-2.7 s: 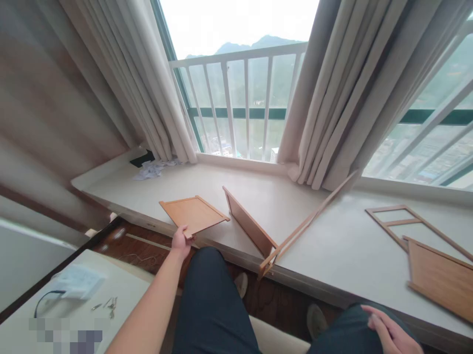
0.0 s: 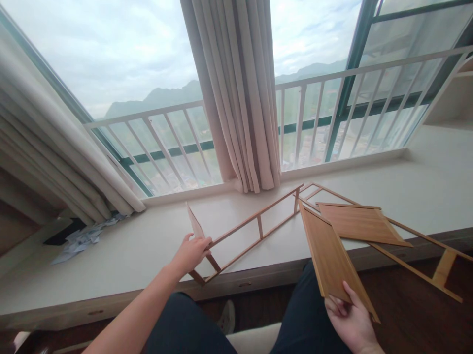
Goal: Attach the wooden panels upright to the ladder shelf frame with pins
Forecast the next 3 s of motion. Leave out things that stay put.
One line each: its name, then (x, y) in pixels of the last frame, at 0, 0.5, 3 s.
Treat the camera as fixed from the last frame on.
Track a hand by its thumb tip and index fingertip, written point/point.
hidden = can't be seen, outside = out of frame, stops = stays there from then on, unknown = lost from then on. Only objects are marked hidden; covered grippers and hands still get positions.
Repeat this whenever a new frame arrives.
wooden shelf panel: (333, 261) (331, 259) (224, 204)
wooden ladder frame with attached panel: (257, 226) (246, 230) (238, 239)
left hand: (208, 250)/(209, 250) (190, 245)/(193, 245) (232, 201)/(231, 205)

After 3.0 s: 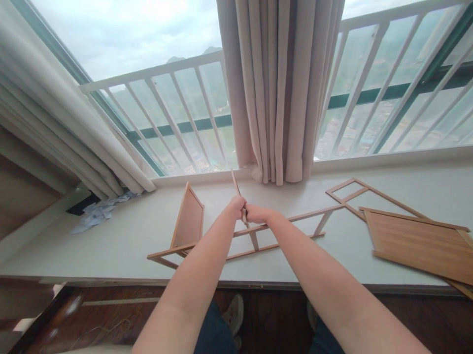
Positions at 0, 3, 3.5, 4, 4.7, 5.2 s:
wooden shelf panel: (239, 197) hidden (253, 215) (251, 215) (249, 202) (248, 198)
small metal screw pin: hidden hidden hidden outside (259, 253) (259, 239)
left hand: (249, 194)/(248, 199) outside outside outside (259, 253)/(260, 255) (260, 240)/(262, 243)

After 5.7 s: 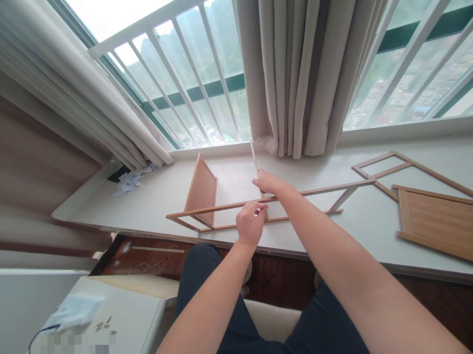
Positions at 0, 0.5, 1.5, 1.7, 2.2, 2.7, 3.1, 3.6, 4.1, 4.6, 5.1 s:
left hand: (265, 207)/(266, 208) (265, 204)/(263, 194) (265, 206)/(265, 201) (265, 205)/(265, 202) (265, 206)/(260, 203) (260, 203)/(261, 199) (258, 199)/(262, 197) (261, 200)/(266, 196) stops
right hand: (254, 182)/(257, 178) (255, 183)/(257, 178) (257, 174)/(263, 174) (267, 174)/(269, 174) (279, 225)/(273, 217) (280, 225)/(274, 223) (277, 233)/(269, 228) (279, 227)/(276, 223) (277, 232)/(274, 232) (272, 231)/(267, 230) (266, 233)/(259, 218)

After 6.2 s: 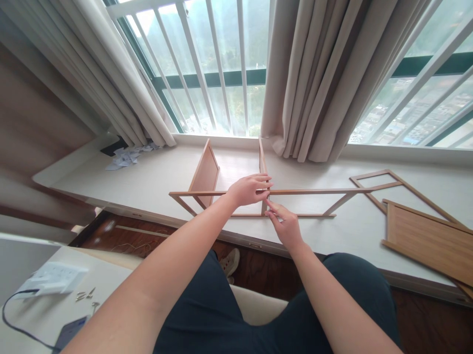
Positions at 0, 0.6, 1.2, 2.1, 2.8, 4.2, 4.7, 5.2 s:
right hand: (267, 212)/(264, 201) (270, 208)/(272, 214) (268, 207)/(267, 216) (267, 211)/(268, 217) (270, 209)/(270, 218) (269, 210)/(268, 219) (269, 210)/(267, 217) (271, 206)/(259, 212)

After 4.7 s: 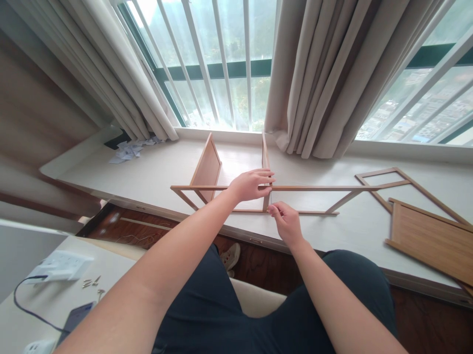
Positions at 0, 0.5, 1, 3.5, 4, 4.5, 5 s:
small metal hex key: (271, 200) (272, 198) (271, 199) (262, 217) (263, 215) (264, 214) (269, 206)
right hand: (270, 206)/(268, 213) (272, 202)/(260, 208) (270, 203)/(260, 207) (258, 222)/(259, 231) (259, 221)/(260, 228) (260, 220)/(261, 227) (265, 218)/(264, 224)

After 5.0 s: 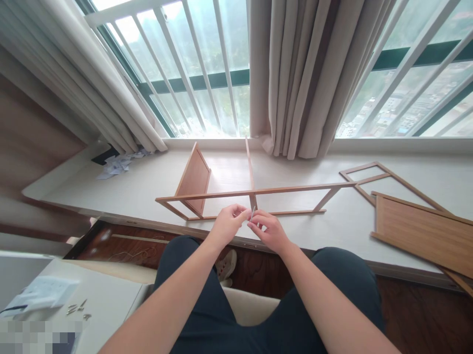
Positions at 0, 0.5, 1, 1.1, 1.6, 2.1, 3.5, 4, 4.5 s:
small metal hex key: (253, 211) (255, 208) (255, 207) (255, 207) (255, 206) (256, 205) (256, 205) (256, 205) (256, 201)
left hand: (253, 211)/(250, 216) (259, 203)/(256, 209) (260, 200)/(258, 204) (259, 200)/(257, 204) (259, 198)/(257, 203) (259, 198)/(257, 202) (258, 200)/(258, 204) (259, 199)/(259, 202) (254, 201)/(255, 207)
right hand: (249, 224)/(250, 230) (254, 214)/(255, 221) (255, 210)/(255, 215) (255, 210)/(254, 215) (256, 208)/(254, 214) stops

